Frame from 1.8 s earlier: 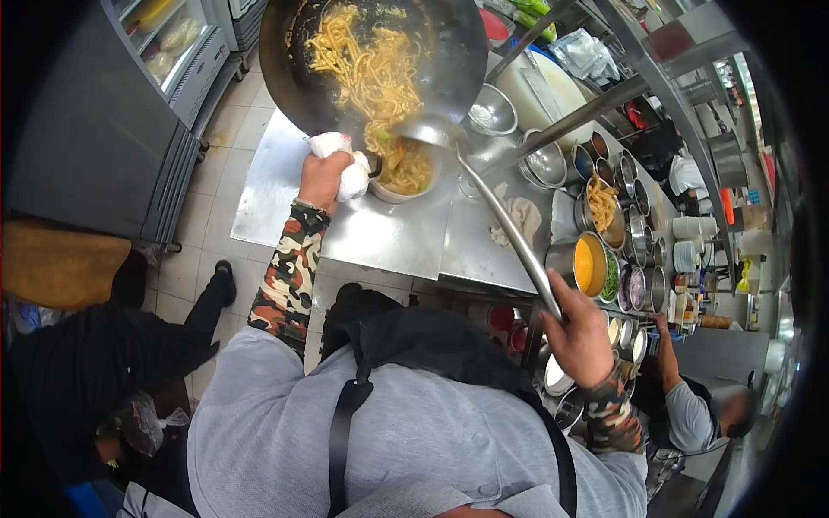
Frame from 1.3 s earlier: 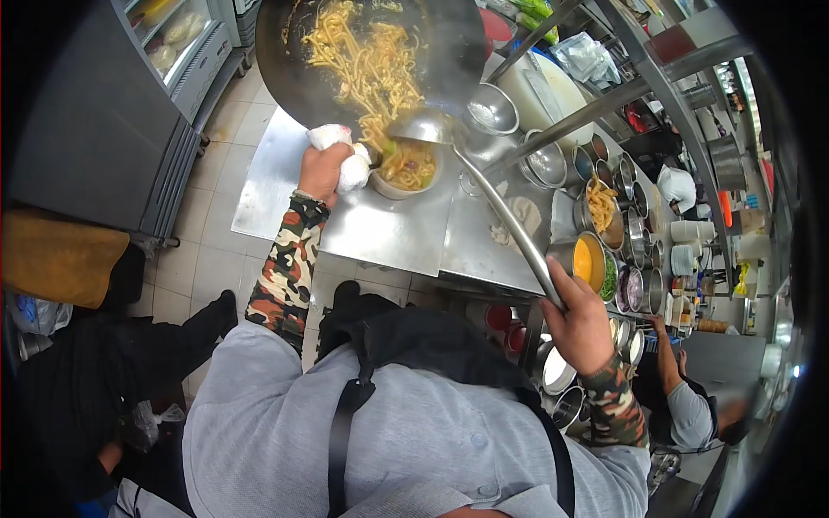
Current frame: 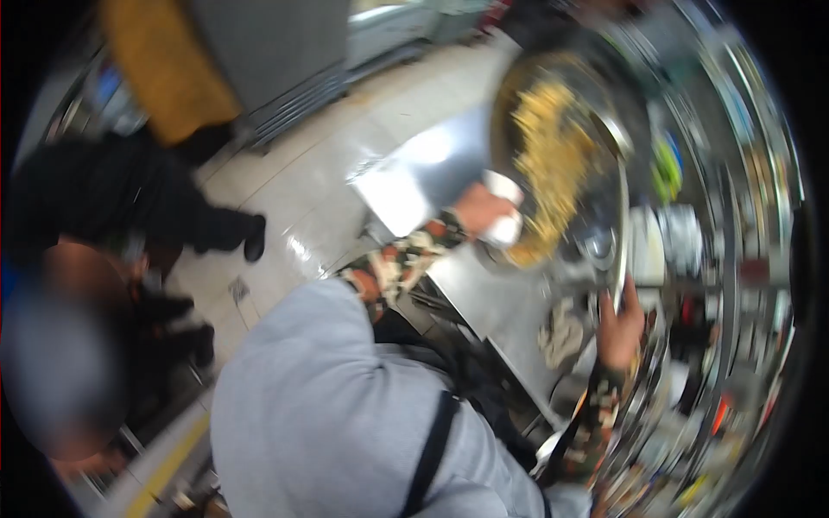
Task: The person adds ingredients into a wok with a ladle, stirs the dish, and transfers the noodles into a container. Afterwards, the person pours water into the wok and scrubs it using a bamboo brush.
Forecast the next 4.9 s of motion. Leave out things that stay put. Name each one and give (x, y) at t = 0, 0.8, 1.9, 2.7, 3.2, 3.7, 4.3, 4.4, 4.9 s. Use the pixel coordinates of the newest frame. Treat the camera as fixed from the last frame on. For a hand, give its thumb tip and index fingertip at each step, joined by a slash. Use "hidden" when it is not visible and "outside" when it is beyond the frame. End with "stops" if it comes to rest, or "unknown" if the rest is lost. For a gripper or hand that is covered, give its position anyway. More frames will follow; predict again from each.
black wok: (567, 149) (558, 131) (575, 145) (569, 135) (586, 143) (578, 142) (569, 133) stops
long steel ladle: (622, 207) (610, 208) (622, 218) (577, 314) (620, 189) (587, 268) (583, 310) (587, 304) (584, 311)
white cloth: (503, 210) (503, 209) (498, 219) (493, 205) (504, 213) (500, 204) (497, 198) (498, 198) (493, 190)
stir-fried noodles: (549, 162) (549, 155) (548, 170) (545, 151) (550, 156) (528, 237) (525, 248) stops
left hand: (505, 211)/(505, 208) (511, 203)/(509, 208) (509, 214)/(513, 216) (503, 200)/(506, 196) (515, 209)/(520, 203) (508, 199)/(511, 195) (507, 193)/(508, 189) (508, 194)/(509, 191) (503, 186)/(504, 182)
right hand: (607, 293)/(624, 271) (604, 309)/(620, 284) (607, 301)/(625, 278) (564, 426)/(588, 397) (605, 272)/(624, 248) (577, 376)/(597, 347) (576, 423)/(599, 392) (578, 417)/(601, 387) (581, 424)/(603, 393)

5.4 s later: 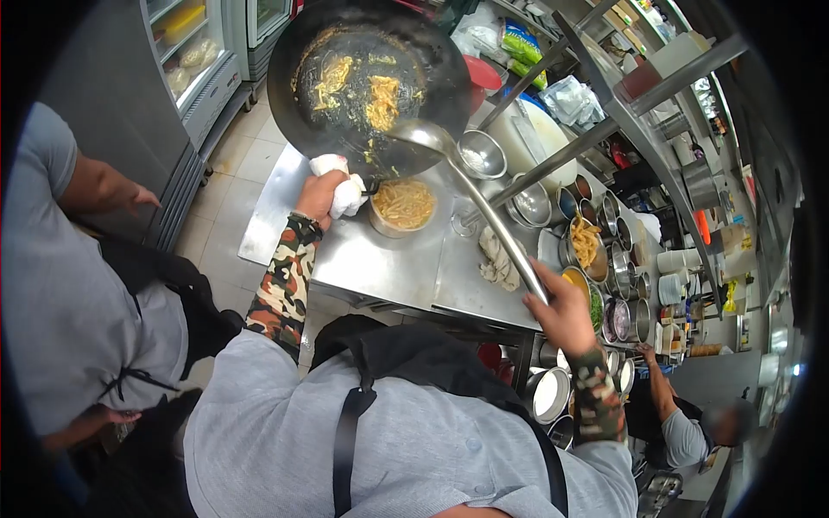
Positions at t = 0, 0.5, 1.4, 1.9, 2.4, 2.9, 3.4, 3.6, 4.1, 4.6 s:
black wok: (368, 85) (390, 82) (375, 94) (371, 95) (357, 116) (448, 308) (479, 495) outside outside outside
long steel ladle: (471, 189) (458, 177) (462, 204) (487, 200) (460, 200) (482, 406) outside outside outside outside
white cloth: (341, 184) (355, 177) (334, 178) (331, 180) (283, 228) (296, 383) (370, 462) outside outside outside
left hand: (343, 173)/(349, 172) (357, 166)/(363, 167) (343, 166)/(347, 165) (338, 166)/(343, 165) (292, 217)/(304, 215) (314, 399)/(324, 386) (387, 489)/(396, 486) outside outside outside
right hand: (530, 296)/(533, 260) (517, 264)/(515, 228) (527, 292)/(524, 254) (545, 312)/(549, 271) (487, 327)/(502, 293) (451, 493)/(469, 483) outside outside outside outside

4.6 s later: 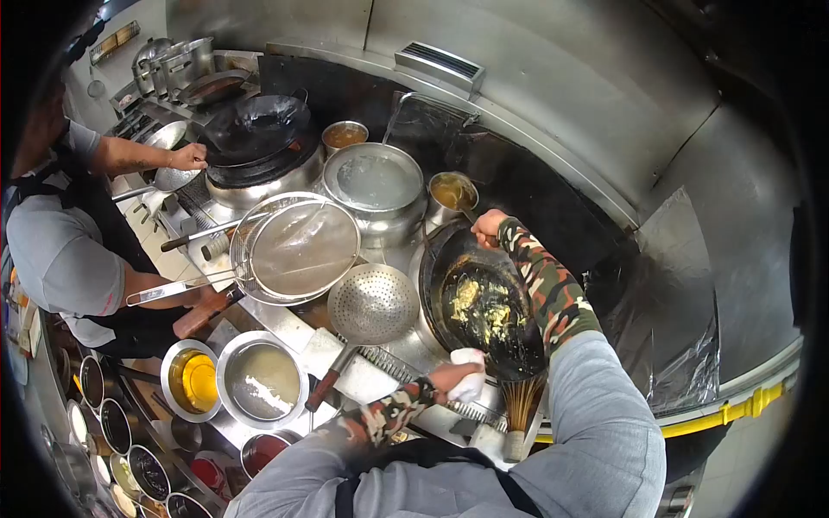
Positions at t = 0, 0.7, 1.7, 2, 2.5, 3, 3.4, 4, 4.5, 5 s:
long steel ladle: (466, 211) (479, 199) (533, 322) (546, 341) (431, 203) (473, 236) (551, 347) (538, 373) (486, 337) (491, 349)
white cloth: (468, 374) (383, 388) (368, 384) stops
bamboo wok brush: (519, 414) (519, 414) (519, 414) (519, 414) (519, 414) (519, 414) (519, 414) (515, 401) (579, 314) (504, 289)
left hand: (479, 366)/(479, 373) (396, 394)/(370, 375) (451, 447)/(457, 446) (454, 475)/(452, 466) (505, 372)/(492, 369) (505, 373)/(493, 372) (510, 414)/(506, 385) (526, 411)/(536, 382) (444, 324)/(451, 324) (433, 343)/(433, 358)
right hand: (473, 223)/(478, 226) (505, 234)/(509, 231) (579, 352)/(562, 354) (569, 398)/(565, 388) (443, 241)/(449, 248) (509, 262)/(492, 264) (564, 365)/(566, 371) (515, 431)/(544, 411) (582, 373)/(589, 353) (536, 320)/(539, 307)

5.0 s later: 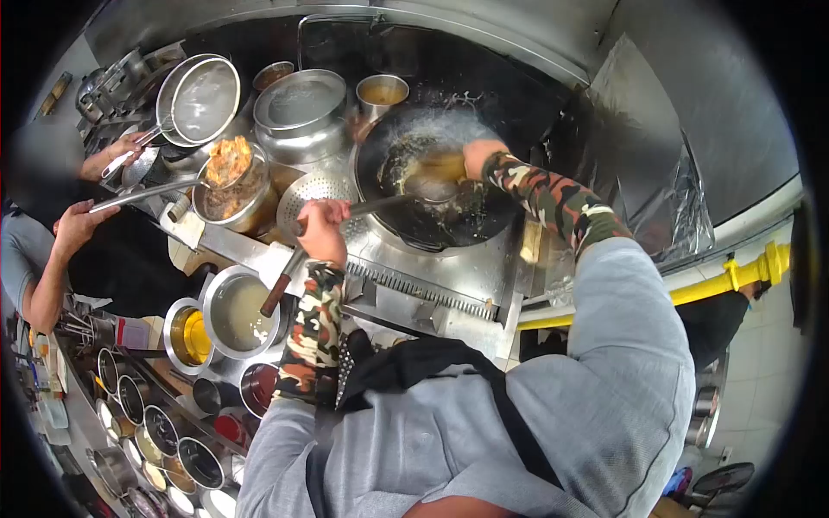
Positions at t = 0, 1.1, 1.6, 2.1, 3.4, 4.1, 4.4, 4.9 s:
long steel ladle: (389, 201) (394, 207) (418, 208) (369, 210) (310, 217) stops
white cloth: (324, 285) (324, 285) (324, 285) (324, 285) (324, 285) (340, 296) (356, 273) (410, 240)
bamboo wok brush: (447, 166) (443, 190) (462, 195) (488, 172) (430, 179) (425, 187) (438, 143) (446, 203)
left hand: (323, 204)/(327, 220) (368, 206)/(372, 221) (403, 230)/(412, 248) (299, 250)/(298, 248) (307, 276)/(301, 287) (346, 291)/(330, 289) (355, 264)/(367, 253) (415, 240)/(416, 235)
right hand: (469, 179)/(472, 167) (473, 181)/(483, 171) (491, 204)/(495, 196) (512, 180)/(511, 170) (438, 178)/(438, 172) (452, 194)/(447, 188) (447, 160)/(453, 155) (476, 205)/(469, 192)

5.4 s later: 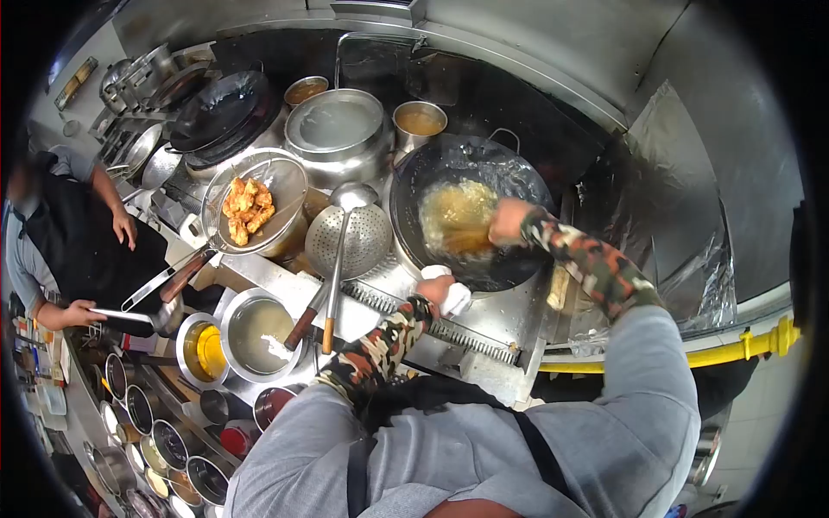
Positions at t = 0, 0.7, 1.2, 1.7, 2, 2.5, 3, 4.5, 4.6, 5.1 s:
black wok: (473, 211) (470, 214) (471, 214) (470, 215) (472, 215) (475, 215) (474, 214) (463, 220) (474, 223) (484, 228)
white cloth: (449, 291) (453, 293) (455, 293) (454, 293) (454, 293) (454, 294) (455, 293) (416, 299) (418, 297) (429, 317)
bamboo wok brush: (471, 237) (463, 230) (488, 215) (487, 192) (507, 200) (496, 212) (498, 217) (543, 299) (563, 254) (563, 217)
left hand: (456, 276)/(459, 289) (457, 284)/(457, 289) (452, 287)/(453, 289) (454, 288)/(456, 288) (452, 289)/(455, 289) (457, 284)/(457, 292) (455, 288)/(459, 288) (422, 292)/(423, 291) (425, 291)/(423, 293) (435, 305)/(429, 303)
right hand: (495, 233)/(495, 229) (488, 239)/(483, 224) (508, 215)/(516, 204) (507, 199)/(514, 195) (532, 201)/(533, 196) (521, 197)/(526, 191) (519, 214)/(522, 209) (571, 318)/(568, 300) (582, 277)/(583, 269) (580, 236)/(584, 234)

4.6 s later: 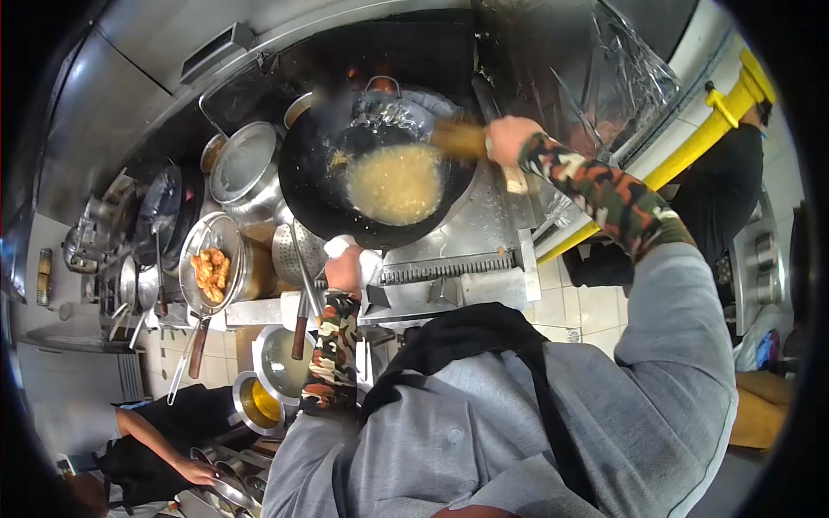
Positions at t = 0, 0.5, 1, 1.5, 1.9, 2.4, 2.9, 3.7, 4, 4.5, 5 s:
long steel ladle: (303, 265) (303, 265) (303, 265) (303, 265) (303, 265) (303, 265) (305, 241) (270, 163) (278, 149) (377, 149) (272, 122)
white cloth: (356, 258) (361, 270) (355, 255) (336, 269) (320, 276) (378, 244) (331, 274) (308, 346) (327, 340) (365, 307) (331, 345)
bamboo wok brush: (464, 140) (446, 107) (462, 111) (473, 142) (481, 155) (482, 237) stops
left hand: (358, 249)/(362, 251) (360, 257)/(359, 258) (356, 245)/(354, 244) (341, 259)/(325, 249) (321, 270)/(314, 254) (377, 236)/(380, 242) (333, 263)/(341, 262) (311, 337)/(311, 324) (318, 329)/(330, 315) (348, 299)/(372, 288) (318, 342)/(339, 318)
right hand: (495, 148)/(495, 140) (471, 113)/(479, 109) (484, 121)/(492, 112) (493, 173)/(500, 156) (500, 197)/(508, 176) (421, 318)/(415, 315) (311, 293)/(318, 297) (255, 173)/(260, 179) (277, 149)/(266, 165) (402, 166)/(391, 174) (299, 149)/(304, 149)

